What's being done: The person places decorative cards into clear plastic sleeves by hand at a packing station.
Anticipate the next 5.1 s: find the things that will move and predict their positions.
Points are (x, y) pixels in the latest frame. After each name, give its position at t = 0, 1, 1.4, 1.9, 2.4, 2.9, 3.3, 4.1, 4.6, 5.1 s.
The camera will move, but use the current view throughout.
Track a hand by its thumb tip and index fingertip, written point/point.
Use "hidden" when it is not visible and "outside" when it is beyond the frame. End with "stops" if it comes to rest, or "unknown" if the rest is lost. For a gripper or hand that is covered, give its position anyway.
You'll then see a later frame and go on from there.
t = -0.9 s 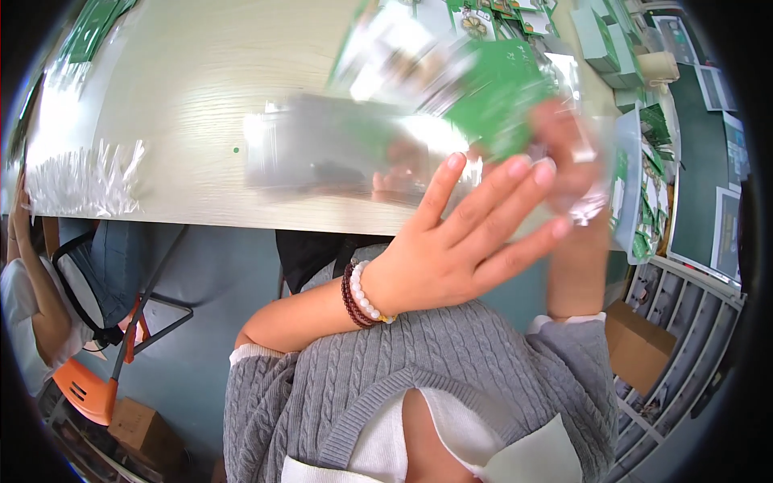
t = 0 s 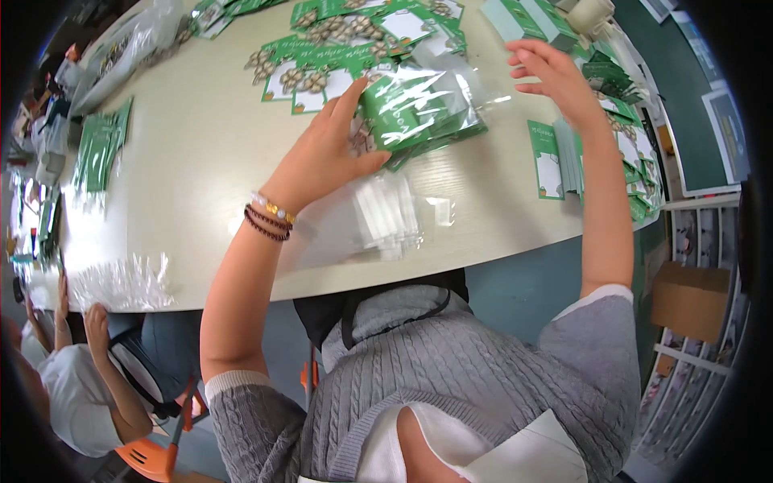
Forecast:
stack of sleeved green cards: (423, 118) (454, 119) (462, 113) (182, 13) (77, 166) (93, 162) (111, 152) stops
green card with clover keychain: hidden (377, 75) (377, 75) (377, 75) (377, 75) (377, 75) (377, 75) (387, 95) (397, 93) (417, 111)
left hand: (384, 158)/(366, 83) (401, 158)/(400, 81) (420, 152)/(417, 74) (278, 49)/(202, 33) (107, 127)/(116, 97) (114, 114)/(132, 96) (127, 109)/(150, 95) (348, 256)/(353, 227) (358, 242)/(349, 221) (325, 223)/(316, 194)
right hand: (515, 54)/(503, 49) (521, 85)/(493, 95) (476, 173)/(463, 116) (232, 64)/outside (108, 168)/(101, 140) (117, 149)/(100, 127) (311, 38)/(312, 26) (378, 91)/(370, 53) (395, 54)/(419, 54) (464, 89)/(460, 67)

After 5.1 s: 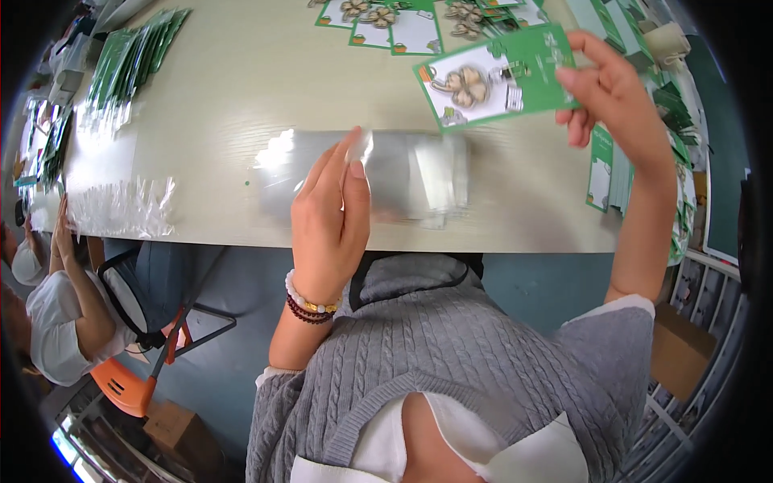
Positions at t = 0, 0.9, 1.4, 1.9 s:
green card with clover keychain: (495, 76) (430, 192) (398, 182) (366, 158)
clear plastic sleeve: (338, 175) (329, 178) (338, 178) (374, 159)
left hand: (365, 174)/(361, 140) (407, 199)/(410, 147) (422, 208)/(438, 152) (470, 231)/(506, 179)
right hand: (552, 70)/(546, 46) (479, 207)/(466, 162) (456, 201)/(441, 156) (454, 186)/(441, 159)

